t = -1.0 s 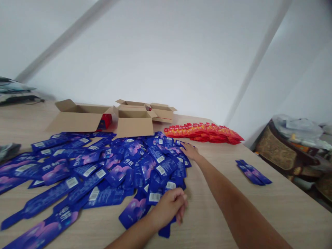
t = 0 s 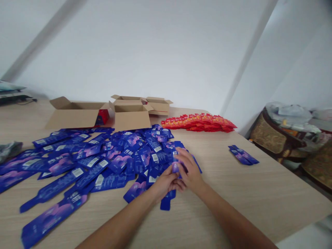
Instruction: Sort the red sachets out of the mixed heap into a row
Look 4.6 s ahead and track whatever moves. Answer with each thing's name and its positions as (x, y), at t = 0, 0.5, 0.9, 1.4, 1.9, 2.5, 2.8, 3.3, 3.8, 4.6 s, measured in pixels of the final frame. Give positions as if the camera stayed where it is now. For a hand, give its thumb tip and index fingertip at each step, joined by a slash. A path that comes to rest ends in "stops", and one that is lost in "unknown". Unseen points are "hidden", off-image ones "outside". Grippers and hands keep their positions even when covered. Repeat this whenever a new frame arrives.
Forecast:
blue sachet with pink print: (179, 165) (187, 172) (176, 159) (236, 148) (244, 154) stops
blue sachet with pink print: hidden hidden (194, 161) (194, 161) (194, 161) (193, 165) (186, 167) (174, 171) (189, 159) (230, 152)
left hand: (181, 173)/(182, 167) (190, 184)/(185, 191) (181, 169)/(180, 174) (185, 174)/(184, 185) (185, 174)/(183, 185) (183, 173)/(182, 181) (178, 164)/(177, 170) (167, 154)/(167, 161) (171, 157)/(171, 176) (180, 168)/(177, 189)
right hand: (181, 164)/(175, 156) (188, 155)/(190, 163) (182, 160)/(181, 167) (242, 149)/(238, 157) (251, 150)/(251, 154) (190, 162)/(193, 161) (188, 158)/(188, 165) (177, 168)/(178, 172) (193, 154)/(195, 162) (225, 163)/(224, 158)

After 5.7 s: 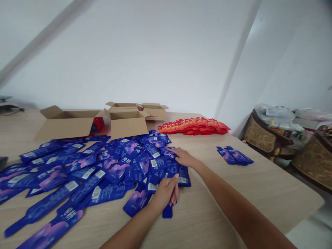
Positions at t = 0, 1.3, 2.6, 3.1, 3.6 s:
blue sachet with pink print: (170, 154) (175, 166) (237, 153) (232, 154) (235, 156)
left hand: (179, 174)/(178, 196) (176, 168)/(179, 181) (181, 174)/(180, 189) (182, 175)/(181, 190) (178, 173)/(178, 189)
right hand: (176, 157)/(170, 150) (179, 165)/(180, 172) (235, 154)/(237, 161) (231, 152)/(229, 155) (175, 162)/(175, 156)

